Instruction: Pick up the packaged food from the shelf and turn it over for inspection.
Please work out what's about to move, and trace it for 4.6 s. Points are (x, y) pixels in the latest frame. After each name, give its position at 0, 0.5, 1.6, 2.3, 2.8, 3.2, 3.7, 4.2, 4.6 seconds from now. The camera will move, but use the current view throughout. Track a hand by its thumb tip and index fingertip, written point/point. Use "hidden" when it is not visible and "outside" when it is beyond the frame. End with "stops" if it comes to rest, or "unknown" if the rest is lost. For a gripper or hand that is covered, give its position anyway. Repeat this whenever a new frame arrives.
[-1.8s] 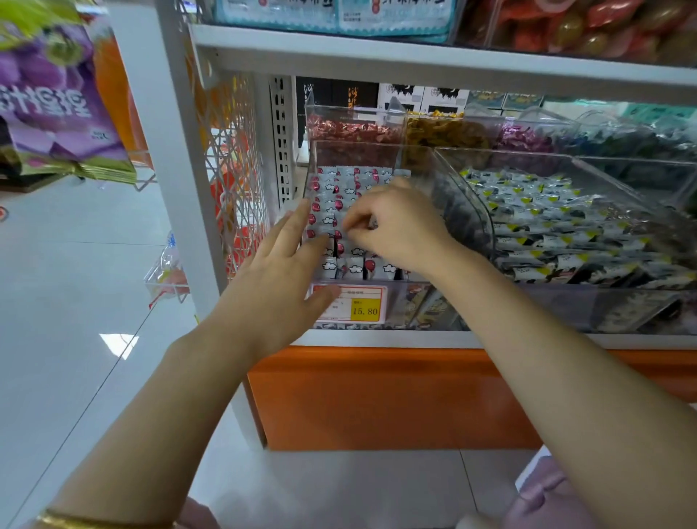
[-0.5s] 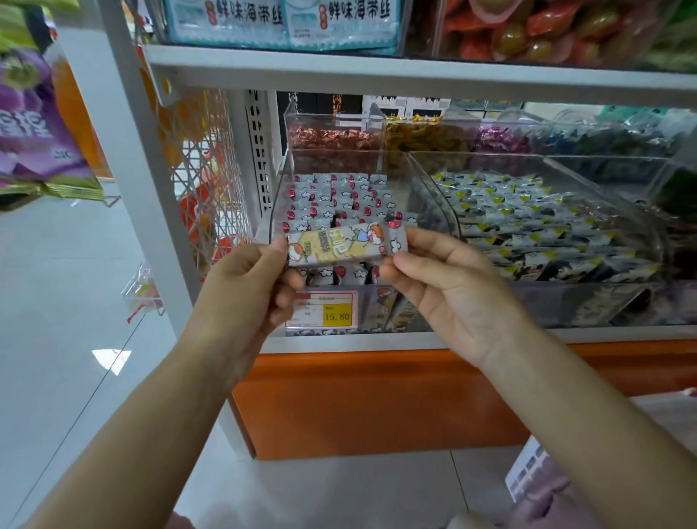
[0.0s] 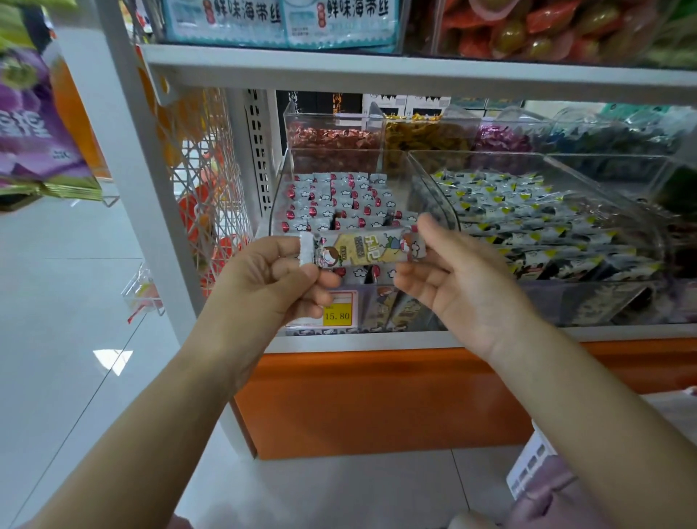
cartoon-printed snack bar packet: (359, 248) (355, 265) (355, 258) (355, 227) (327, 229) (316, 254) (316, 254) hidden hidden
cartoon-printed snack bar packet: hidden hidden hidden hidden hidden (322, 236) (324, 215) (360, 243) (363, 241)
left hand: (313, 266)/(322, 250) (322, 263)/(325, 242) (313, 234)/(315, 269) (330, 284)/(321, 261) (309, 278)/(309, 259) (281, 258)/(286, 241) (271, 247)/(277, 221) (302, 238)/(319, 255) (312, 244)/(322, 246)
right hand: (415, 224)/(410, 236) (391, 253)/(385, 236) (378, 249)/(377, 219) (355, 200)/(370, 187) (303, 235)/(319, 194) (314, 217)/(309, 230) (313, 169)/(319, 173) (414, 241)/(402, 223) (411, 264)/(410, 226)

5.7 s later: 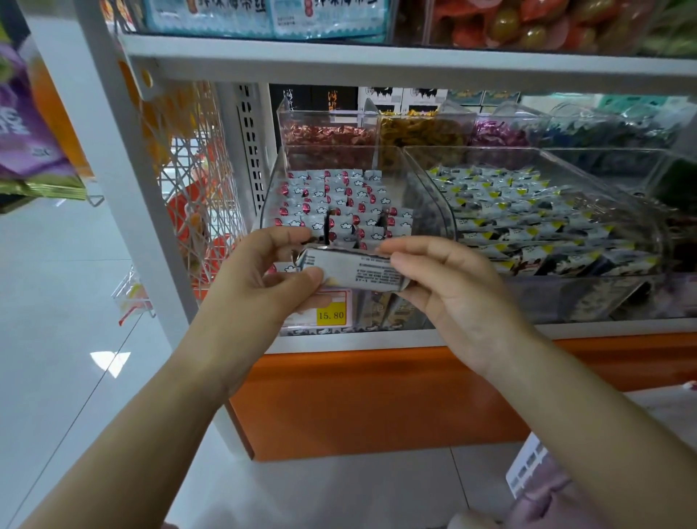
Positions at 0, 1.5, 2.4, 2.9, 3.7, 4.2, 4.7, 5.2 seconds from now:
cartoon-printed snack bar packet: (351, 269) (336, 205) hidden hidden hidden hidden hidden hidden
cartoon-printed snack bar packet: hidden hidden (313, 216) (373, 241) (381, 243) (368, 254) (381, 272) (364, 273)
left hand: (320, 268)/(318, 234) (318, 256)/(303, 239) (280, 243)/(279, 214) (314, 237)/(333, 255) (335, 256)/(343, 266) (305, 264)/(334, 241) (346, 254)/(346, 245) (329, 241)/(318, 263)
right hand: (387, 261)/(378, 247) (320, 196)/(332, 174) (300, 199)/(303, 200) (423, 229)/(418, 230) (428, 247)/(427, 229) (408, 254)/(407, 234) (406, 251)/(412, 266) (392, 248)/(389, 254)

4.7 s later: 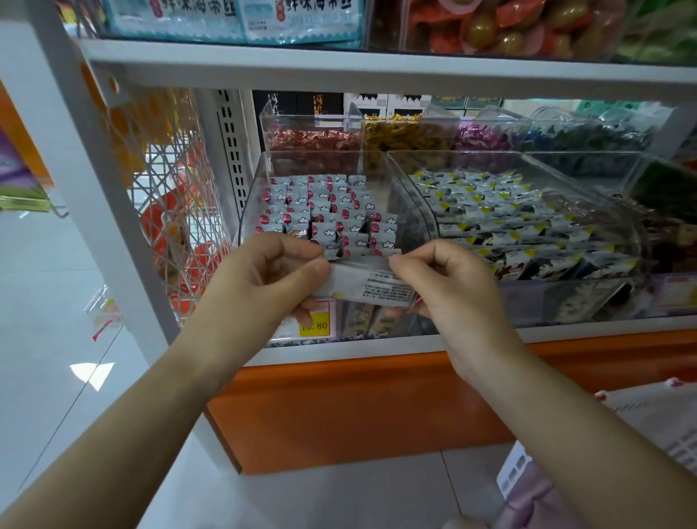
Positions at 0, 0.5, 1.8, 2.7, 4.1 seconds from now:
cartoon-printed snack bar packet: (363, 282) (346, 283) hidden hidden hidden
cartoon-printed snack bar packet: hidden hidden hidden (348, 228) (364, 268)
left hand: (326, 265)/(326, 255) (309, 251)/(298, 274) (303, 267)/(294, 227) (287, 238)/(300, 240) (325, 255)/(330, 231)
right hand: (388, 260)/(394, 275) (374, 257)/(371, 263) (306, 214)/(286, 224) (393, 214)/(389, 219) (392, 284)/(385, 246)

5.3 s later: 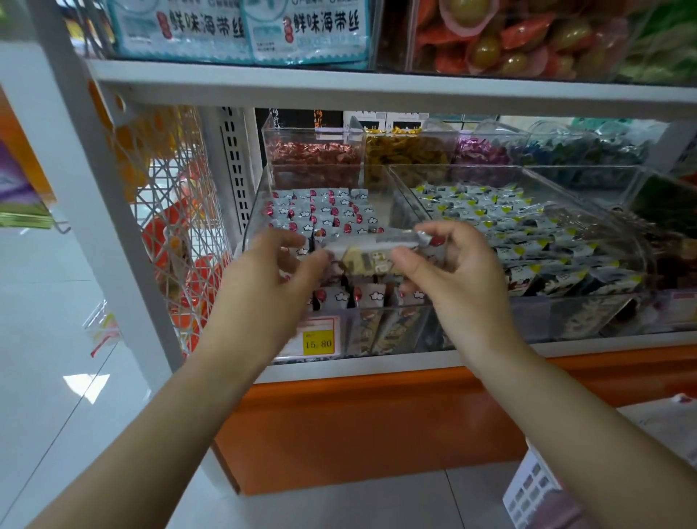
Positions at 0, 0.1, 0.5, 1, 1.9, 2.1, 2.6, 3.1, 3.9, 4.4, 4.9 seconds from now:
cartoon-printed snack bar packet: (374, 255) (377, 225) (311, 212) hidden hidden hidden hidden hidden hidden hidden hidden
cartoon-printed snack bar packet: hidden hidden hidden hidden (356, 248) (362, 266) (383, 260) (386, 271) (403, 297) (395, 290) (384, 245)
left hand: (320, 249)/(310, 251) (321, 253)/(307, 232) (348, 268)/(314, 234) (337, 275)/(309, 234) (288, 247)/(314, 264) (302, 255)/(330, 276) (327, 267)/(335, 275) (335, 284)/(342, 262) (370, 290)/(367, 297) (368, 279)/(364, 285) (328, 215)/(338, 244)
right hand: (394, 247)/(412, 226) (385, 219)/(407, 201) (300, 208)/(307, 193) (309, 204)/(294, 206) (406, 230)/(404, 234) (416, 267)/(411, 259) (426, 280)/(426, 253) (435, 257)/(443, 269) (424, 262)/(430, 286) (419, 260)/(417, 284) (408, 240)/(402, 234)

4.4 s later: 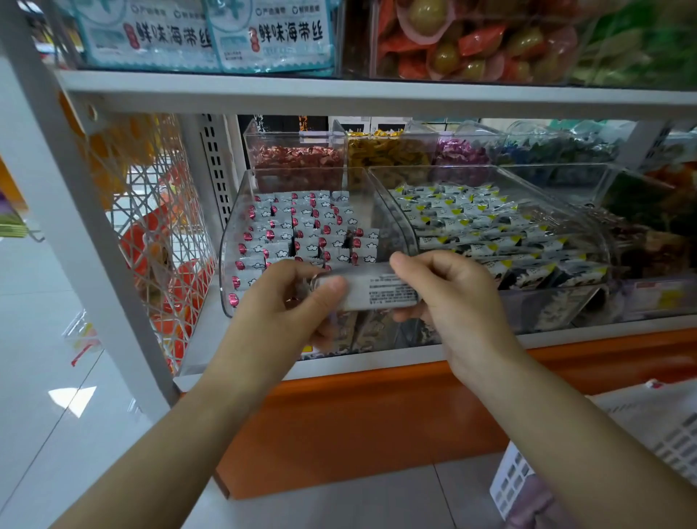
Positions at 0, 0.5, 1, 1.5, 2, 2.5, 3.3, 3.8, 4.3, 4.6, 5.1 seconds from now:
cartoon-printed snack bar packet: (368, 288) (359, 245) (323, 185) (288, 205) hidden hidden hidden hidden hidden hidden hidden
cartoon-printed snack bar packet: hidden hidden hidden hidden hidden (279, 199) (328, 257) (347, 244) (355, 252) (346, 248) (345, 261)
left hand: (339, 277)/(338, 283) (302, 217)/(315, 245) (328, 247)/(295, 229) (329, 260)/(299, 244) (324, 266)/(286, 236) (319, 258)/(290, 237) (267, 258)/(291, 270) (289, 262)/(292, 265) (302, 281)/(300, 258) (296, 272)/(309, 278) (321, 275)/(314, 246)
right hand: (391, 258)/(390, 281) (381, 239)/(377, 234) (324, 172)/(338, 159) (275, 200)/(281, 177) (285, 200)/(272, 212) (275, 173)/(280, 178) (380, 263)/(367, 243) (393, 261)/(392, 244) (398, 252)/(396, 242) (392, 258)/(385, 239) (383, 257)/(383, 246)

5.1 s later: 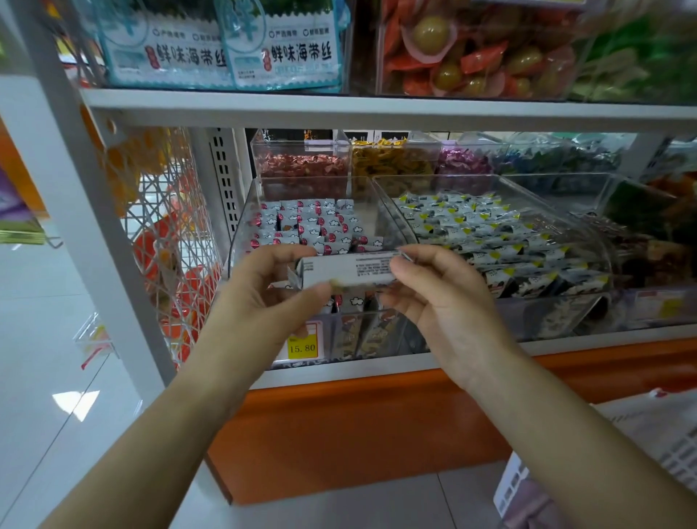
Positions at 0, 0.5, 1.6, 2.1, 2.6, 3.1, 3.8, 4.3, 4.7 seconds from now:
cartoon-printed snack bar packet: (351, 269) (367, 296) (354, 231) (299, 201) hidden hidden hidden hidden hidden
cartoon-printed snack bar packet: hidden hidden hidden hidden hidden (286, 197) (332, 277) (345, 268) (361, 277)
left hand: (328, 283)/(321, 254) (346, 291)/(343, 268) (304, 229)/(280, 210) (317, 264)/(297, 240) (315, 262)/(298, 236) (312, 259)/(296, 236) (269, 271)/(295, 293) (283, 271)/(300, 306) (317, 304)/(336, 301)
right hand: (388, 266)/(388, 255) (388, 267)/(393, 280) (373, 224)/(373, 221) (294, 184)/(302, 172) (290, 189)/(281, 191) (283, 172)/(286, 173) (383, 267)/(374, 265) (398, 276)/(390, 256) (414, 263)/(404, 255)

